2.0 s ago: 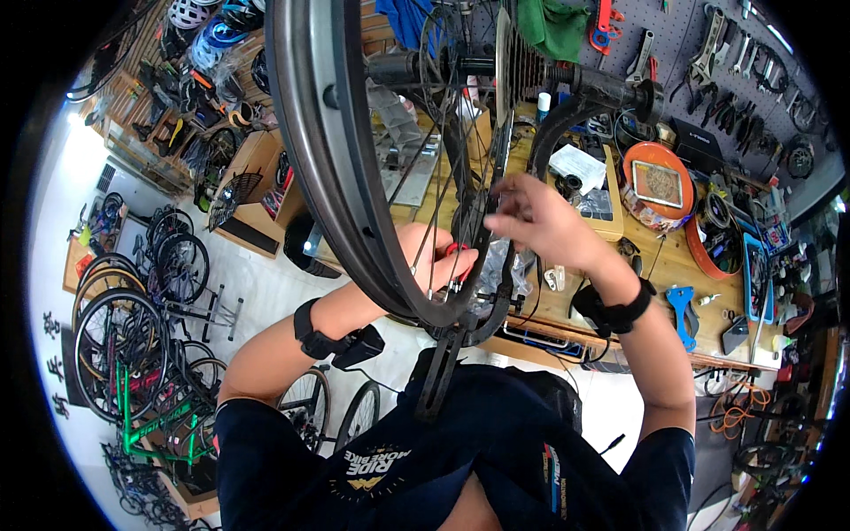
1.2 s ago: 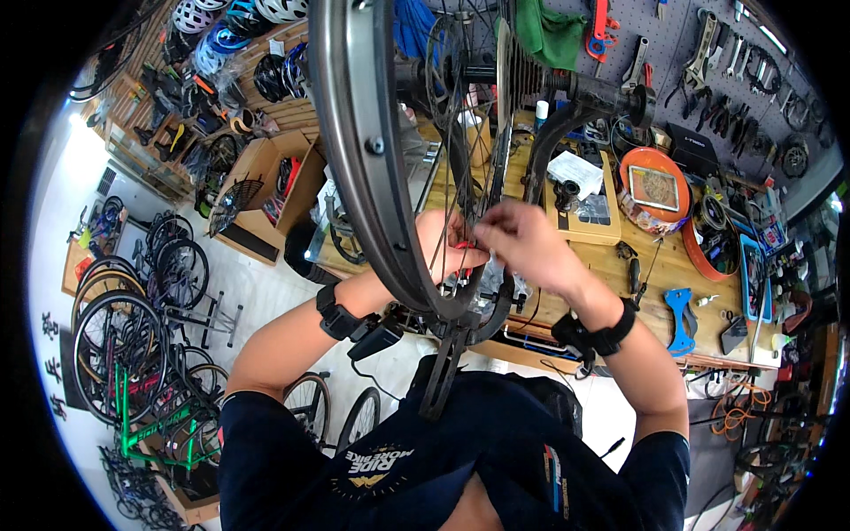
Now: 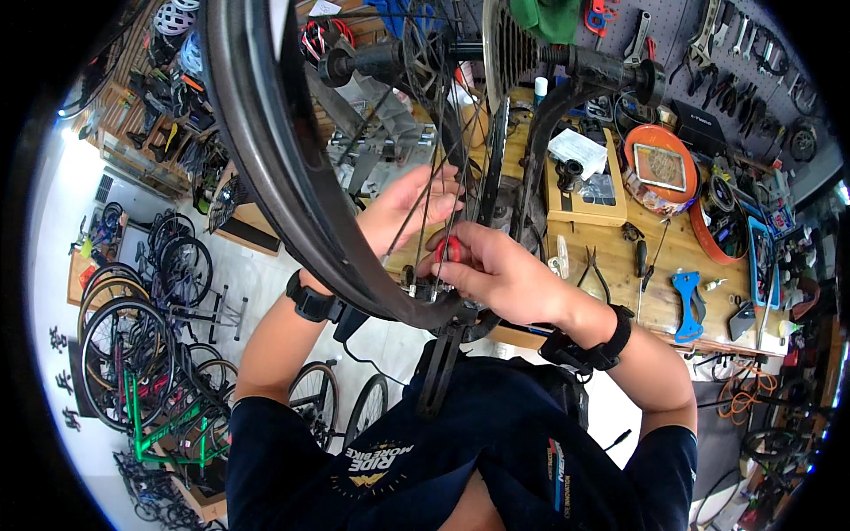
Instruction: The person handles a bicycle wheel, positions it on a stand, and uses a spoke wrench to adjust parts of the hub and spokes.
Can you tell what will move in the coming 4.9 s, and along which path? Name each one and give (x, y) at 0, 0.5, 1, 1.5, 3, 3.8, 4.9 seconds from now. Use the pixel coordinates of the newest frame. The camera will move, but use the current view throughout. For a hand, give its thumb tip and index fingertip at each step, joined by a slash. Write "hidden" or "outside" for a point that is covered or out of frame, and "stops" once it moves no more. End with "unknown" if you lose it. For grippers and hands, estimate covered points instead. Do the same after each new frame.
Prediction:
black spoked bicycle wheel: (396, 117) (406, 111) (403, 111) (414, 115) (401, 110) (396, 111) (407, 110)
left hand: (446, 197)/(456, 173) (462, 247)/(444, 252) (445, 257)/(456, 250) (482, 261)/(452, 234) (458, 207)/(465, 184) (472, 249)/(455, 254) (463, 258)/(455, 238)
right hand: (441, 270)/(429, 262) (455, 273)/(470, 247) (513, 209)/(519, 204) (475, 237)/(477, 228) (436, 265)/(459, 255) (488, 261)/(495, 253) (463, 243)/(467, 245)

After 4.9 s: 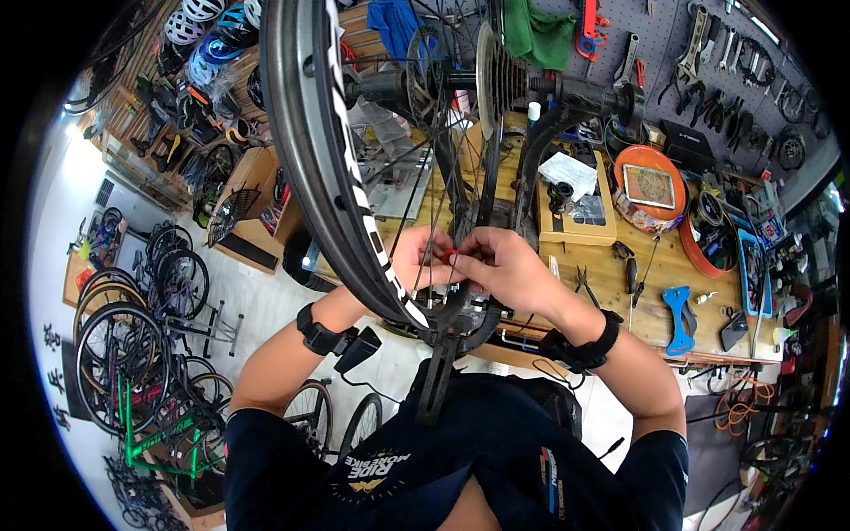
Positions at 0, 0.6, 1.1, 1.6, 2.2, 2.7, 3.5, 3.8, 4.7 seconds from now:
red spoke wrench: (450, 258) (459, 233) (460, 271) (456, 275) (444, 268) (444, 274) (448, 272) (441, 277) (473, 251)
left hand: (459, 274)/(452, 256) (427, 219)/(432, 205) (459, 210)/(455, 181) (463, 212)/(459, 179) (463, 217)/(458, 177) (457, 216)/(458, 192) (455, 269)/(469, 246) (435, 270)/(458, 265) (447, 226)/(452, 194)
right hand: (459, 259)/(463, 262) (466, 222)/(464, 216) (458, 258)/(455, 251) (453, 265)/(446, 259) (440, 270)/(428, 268) (448, 271)/(422, 265) (466, 206)/(477, 190) (464, 209)/(476, 202) (474, 241)/(463, 244)

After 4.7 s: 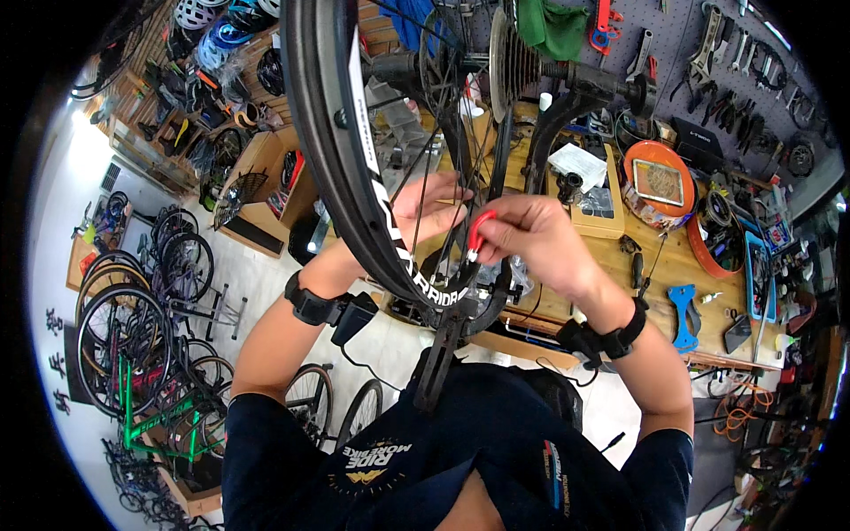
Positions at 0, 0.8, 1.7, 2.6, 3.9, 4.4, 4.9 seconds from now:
red spoke wrench: (479, 232) (467, 251) (461, 248) (437, 255) (465, 239) (460, 257) (455, 250)
left hand: (454, 206)/(459, 175) (459, 211)/(465, 180) (466, 242)/(449, 256) (427, 243)/(457, 239) (455, 209)/(471, 192) stops
right hand: (481, 222)/(470, 225) (466, 242)/(456, 239) (462, 264)/(464, 250) (461, 222)/(460, 205) (466, 235)/(461, 228) (463, 248)/(454, 241) (458, 259)/(439, 238)

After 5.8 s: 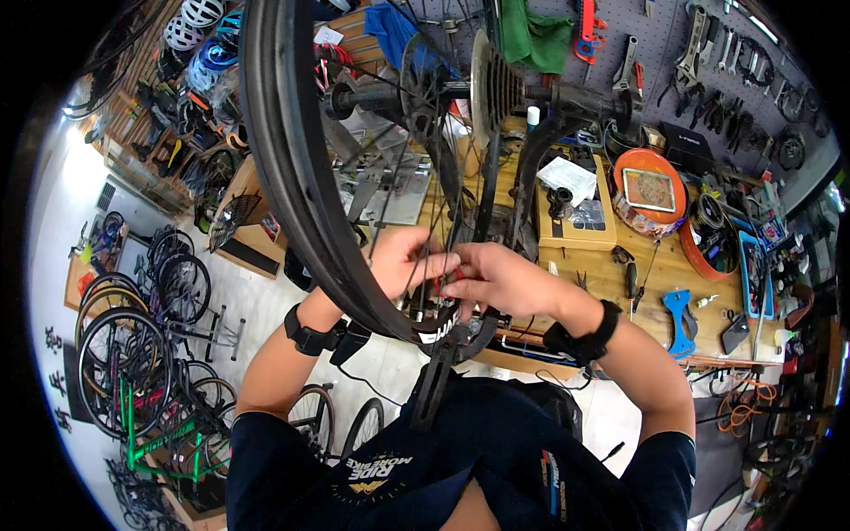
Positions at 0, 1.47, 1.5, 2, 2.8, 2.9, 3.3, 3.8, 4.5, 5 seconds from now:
red spoke wrench: (444, 276) (465, 226) (471, 218) (453, 280) (454, 277) (454, 277) (443, 280) (443, 284) (447, 288) (439, 286)
left hand: (453, 258)/(448, 261) (412, 230)/(435, 205) (420, 232)/(438, 204) (447, 240)/(458, 218) (449, 243)/(460, 219) (450, 243)/(460, 220) (448, 243)/(460, 221) (450, 241)/(460, 222) (462, 276)/(438, 292) (434, 282)/(461, 270)
right hand: (447, 290)/(449, 284) (476, 217)/(474, 219) (481, 212)/(477, 214) (454, 274)/(451, 268) (458, 269)/(452, 264) (455, 271)/(450, 266) (444, 275)/(438, 275) (442, 281)/(435, 284) (468, 274)/(477, 255) (443, 246)/(445, 248)

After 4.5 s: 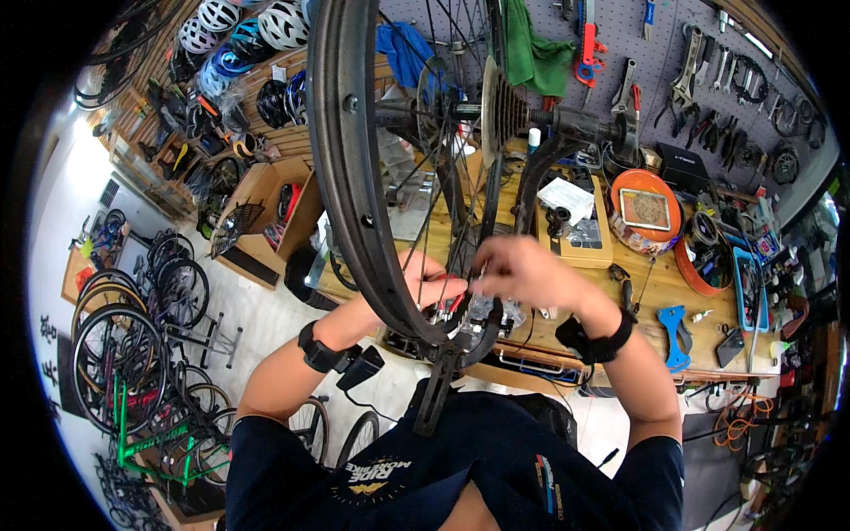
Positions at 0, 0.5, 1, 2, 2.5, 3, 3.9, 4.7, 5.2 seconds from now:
red spoke wrench: (453, 296) (447, 292) (452, 279) (462, 283) (459, 287) (459, 286) (450, 289) (449, 287) (462, 251)
left hand: (468, 285)/(444, 301) (443, 287)/(467, 279) (474, 293)/(449, 270) (438, 240)/(448, 210) (439, 240)/(450, 208) (444, 245)/(453, 207) (464, 291)/(445, 299) (468, 297)/(448, 284) (422, 232)/(439, 210)
right hand: (473, 283)/(482, 267) (450, 257)/(452, 259) (462, 268)/(468, 266) (465, 277)/(458, 271) (459, 288)/(451, 276) (447, 290)/(455, 286) (472, 306)/(475, 286) (467, 245)/(480, 245) (467, 244)/(468, 242)

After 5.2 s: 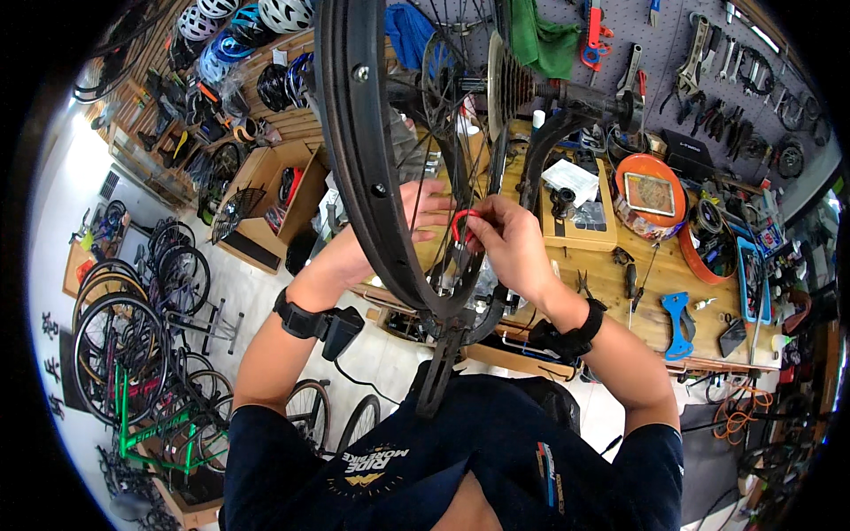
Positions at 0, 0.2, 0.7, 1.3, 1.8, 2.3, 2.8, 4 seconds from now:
red spoke wrench: (465, 227) (495, 201) (466, 267) (455, 259) (457, 270) (452, 268) (456, 257) (460, 260)
left hand: (424, 206)/(440, 185) (447, 213)/(453, 188) (457, 224)/(465, 192) (457, 225)/(464, 197) (471, 256)/(444, 275) (453, 253)/(477, 255) (458, 269)/(458, 241) (438, 213)/(453, 190)
right hand: (470, 220)/(471, 219) (490, 205)/(487, 199) (464, 261)/(457, 250) (443, 264)/(449, 257) (470, 257)/(487, 247) (468, 228)/(475, 236) (460, 261)/(469, 259) (447, 275)/(464, 267)

